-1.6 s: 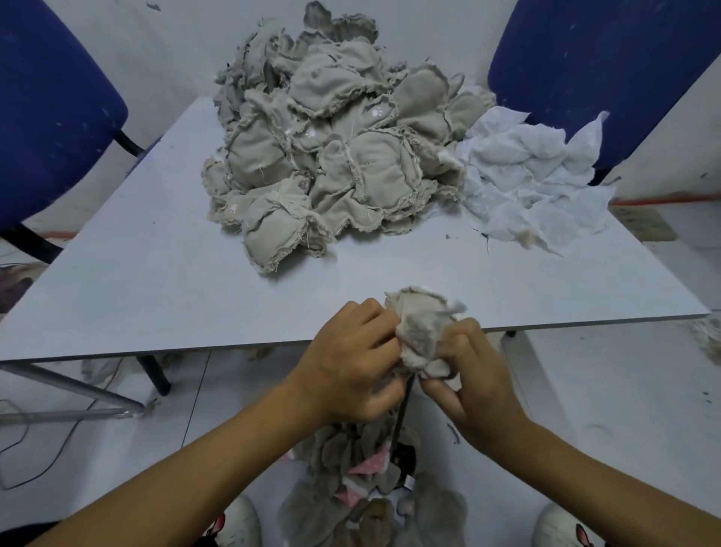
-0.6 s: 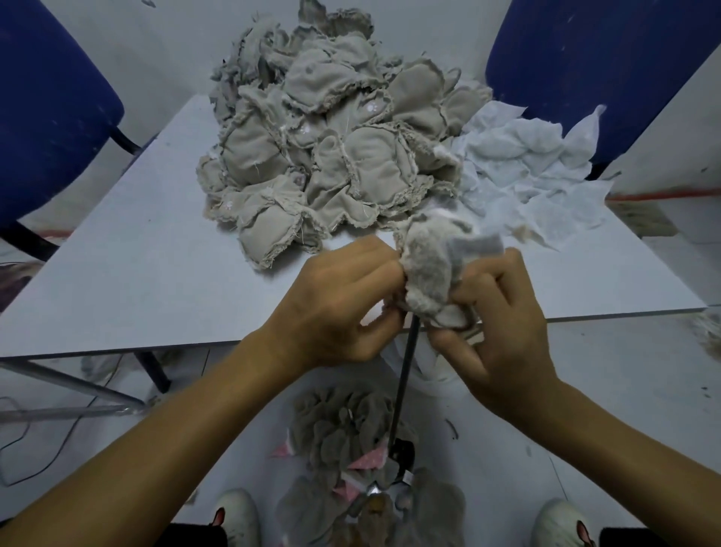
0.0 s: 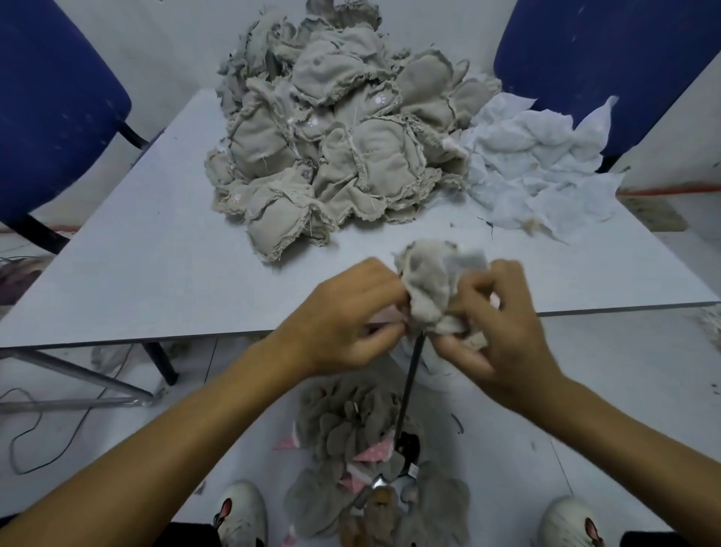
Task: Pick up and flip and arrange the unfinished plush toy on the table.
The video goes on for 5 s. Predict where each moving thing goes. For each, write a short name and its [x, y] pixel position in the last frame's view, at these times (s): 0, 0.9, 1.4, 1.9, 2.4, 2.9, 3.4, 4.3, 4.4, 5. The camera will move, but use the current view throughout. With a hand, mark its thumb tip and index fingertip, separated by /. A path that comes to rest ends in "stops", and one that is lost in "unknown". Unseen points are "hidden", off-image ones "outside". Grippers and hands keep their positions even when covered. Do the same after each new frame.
beige plush toy with pink hat: [434, 286] [424, 259] [408, 264] [450, 289] [436, 317] [431, 246] [420, 253] [421, 282] [430, 278] [403, 270]
left hand: [400, 312]/[398, 306] [417, 274]/[405, 267] [406, 245]/[393, 250] [391, 309]/[397, 315] [393, 343]/[389, 359] [394, 266]/[402, 260] [424, 238]/[419, 244] [420, 258]/[417, 259] [440, 276]/[430, 264] [394, 246]/[394, 250]
right hand: [435, 312]/[450, 309] [431, 252]/[440, 262] [407, 257]/[418, 269] [454, 329]/[467, 333] [437, 355]/[445, 365] [454, 291]/[441, 283] [432, 249]/[454, 265] [428, 253]/[457, 263] [434, 245]/[457, 259] [408, 251]/[434, 266]

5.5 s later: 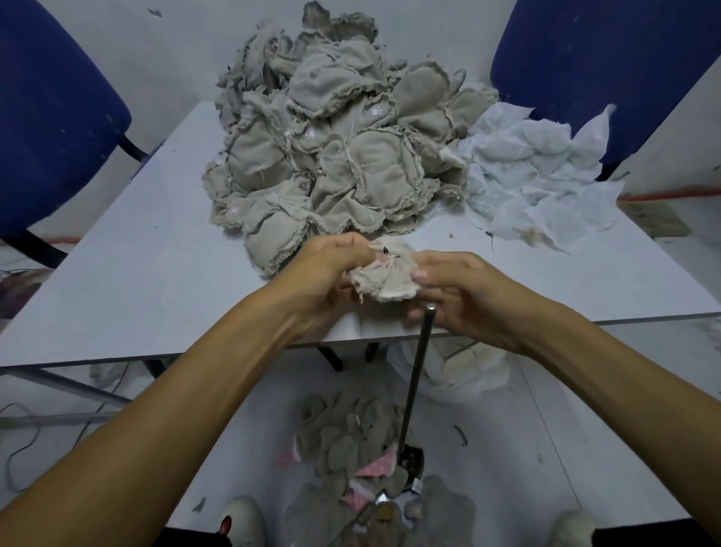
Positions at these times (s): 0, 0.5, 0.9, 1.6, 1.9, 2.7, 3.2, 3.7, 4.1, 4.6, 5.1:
beige plush toy with pink hat: [386, 272] [391, 288] [383, 280] [412, 250] [407, 260] [416, 257] [409, 247] [394, 240] [402, 250] [398, 260] [394, 234]
left hand: [386, 264]/[376, 259] [387, 287]/[381, 279] [385, 269]/[375, 272] [408, 259]/[402, 258] [394, 266]/[389, 268] [412, 277]/[405, 264] [394, 260]/[396, 260] [388, 247]/[380, 256] [412, 281]/[412, 229] [400, 277]/[411, 251] [355, 245]/[370, 236]
right hand: [407, 280]/[389, 282] [398, 275]/[420, 291] [388, 275]/[406, 283] [411, 260]/[427, 263] [395, 263]/[424, 275] [412, 250]/[427, 261] [406, 267]/[414, 266] [394, 262]/[413, 274] [424, 237]/[441, 237] [421, 257]/[416, 231] [456, 212]/[452, 221]

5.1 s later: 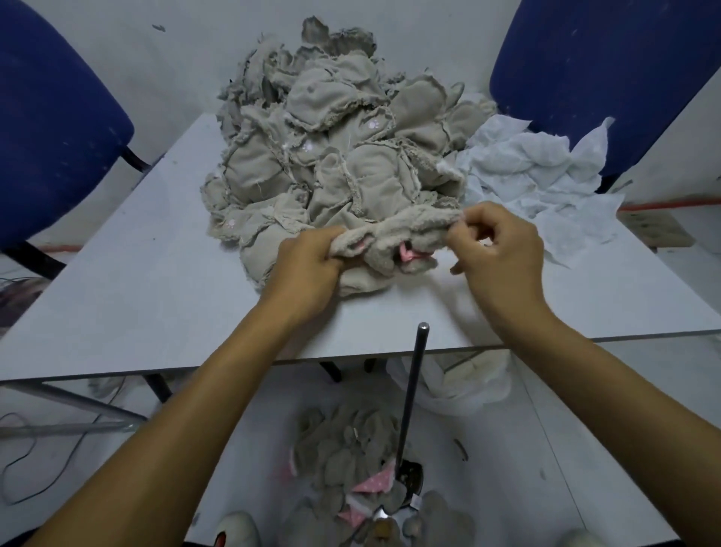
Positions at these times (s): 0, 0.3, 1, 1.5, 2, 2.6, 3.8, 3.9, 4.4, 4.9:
beige plush toy with pink hat: [389, 248] [388, 252] [378, 221] [391, 314] [387, 290] [423, 234] [391, 296] [390, 293] [380, 338] [395, 366]
left hand: [350, 259]/[365, 249] [356, 245]/[363, 242] [318, 203]/[307, 205] [397, 256]/[388, 282] [363, 241]/[366, 237] [380, 249]/[379, 227] [398, 340]/[387, 331] [403, 338]/[390, 331] [307, 236]/[309, 234] [382, 360]/[438, 310]
right hand: [451, 227]/[446, 235] [459, 238]/[461, 218] [484, 236]/[479, 233] [405, 259]/[439, 204] [401, 252]/[420, 214] [448, 249]/[481, 182] [450, 319]/[443, 317] [445, 317]/[440, 313] [438, 351]/[434, 353] [435, 329]/[444, 268]

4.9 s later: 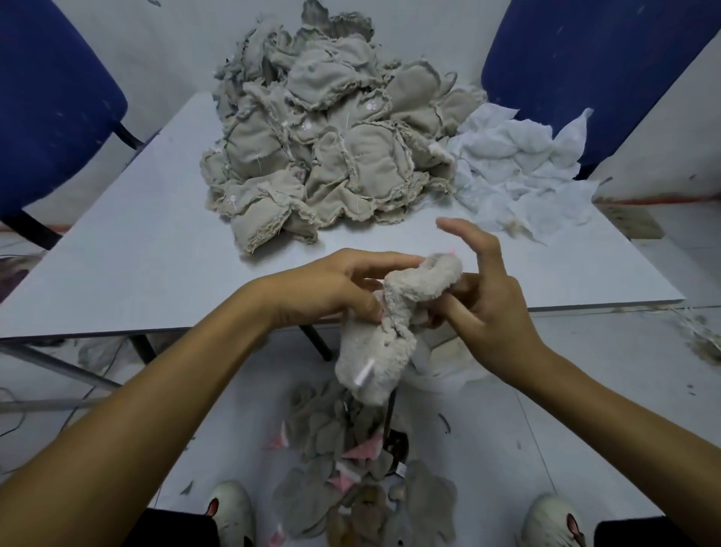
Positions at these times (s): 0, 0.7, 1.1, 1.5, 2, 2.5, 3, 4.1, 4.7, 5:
beige plush toy with pink hat: [389, 321] [413, 289] [402, 317] [399, 305] [394, 307] [404, 326] [417, 323] [406, 298] [405, 305] [396, 310]
left hand: [376, 318]/[428, 274] [372, 283]/[396, 266] [391, 318]/[392, 313] [389, 290]/[382, 296] [414, 283]/[401, 277] [382, 331]/[377, 312] [421, 337]/[438, 305] [410, 308]/[411, 267] [399, 311]/[374, 289] [386, 321]/[363, 297]
right hand: [425, 288]/[435, 231] [439, 323]/[440, 270] [428, 330]/[423, 323] [423, 309]/[427, 292] [420, 306]/[431, 298] [422, 306]/[437, 313] [419, 324]/[410, 274] [422, 282]/[404, 257] [421, 305]/[430, 289] [410, 297]/[416, 283]

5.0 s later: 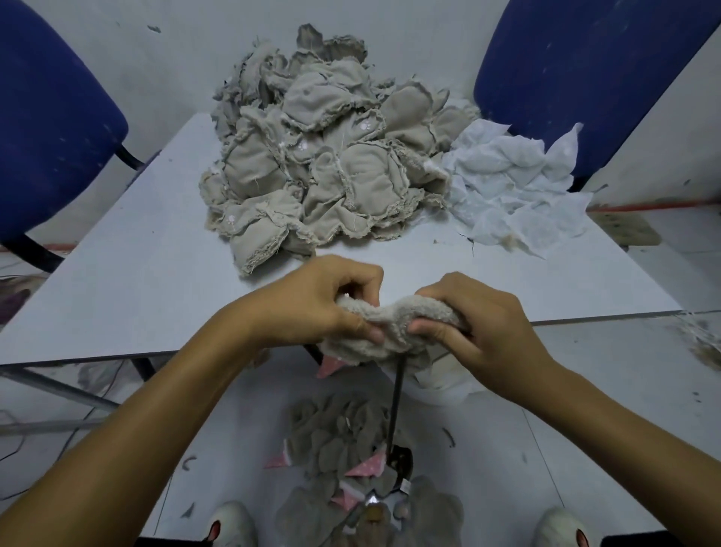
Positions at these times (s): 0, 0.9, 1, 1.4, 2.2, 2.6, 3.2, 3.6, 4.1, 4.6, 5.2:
beige plush toy with pink hat: [394, 329] [395, 344] [393, 326] [393, 324] [405, 282] [412, 282] [409, 286] [405, 294] [383, 292] stops
small white fabric piece: hidden hidden hidden hidden hidden hidden [470, 214] [444, 195] [411, 256] [413, 261] [412, 269]
left hand: [385, 341]/[361, 318] [385, 358]/[372, 337] [389, 327]/[401, 308] [383, 320]/[395, 294] [385, 268]/[400, 276] [388, 257]/[402, 243] [385, 254]/[390, 255] [400, 266]/[402, 260] [382, 252]/[385, 236] stops
right hand: [408, 316]/[414, 302] [413, 340]/[409, 340] [427, 323]/[419, 310] [427, 312]/[435, 336] [483, 246]/[479, 226] [489, 231]/[483, 228] [472, 191]/[470, 192] [426, 207]/[441, 171] [404, 268]/[408, 251] [394, 257]/[395, 251] [385, 261]/[385, 253]

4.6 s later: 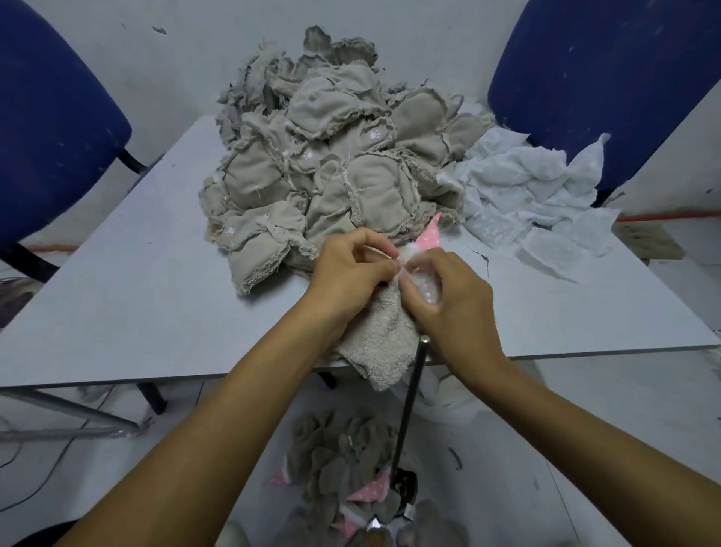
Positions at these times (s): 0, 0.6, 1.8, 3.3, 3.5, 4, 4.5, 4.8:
beige plush toy with pink hat: [385, 316] [387, 316] [382, 317] [378, 317] [385, 313] [388, 301] [399, 309] [393, 307]
small white fabric piece: [424, 283] [423, 293] hidden [389, 297] [383, 293] [370, 284] [389, 303] [394, 294]
left hand: [395, 268]/[394, 257] [393, 268]/[398, 257] [383, 272]/[391, 263] [389, 274]/[394, 265] [412, 273]/[395, 253] [355, 273]/[376, 252] [394, 286]/[382, 267] [381, 274]/[377, 252]
right hand: [403, 278]/[404, 272] [393, 283]/[393, 274] [389, 285]/[391, 278] [382, 307]/[416, 267] [398, 289]/[416, 249] [407, 279]/[403, 235] [425, 292]/[421, 248] [398, 280]/[412, 244]

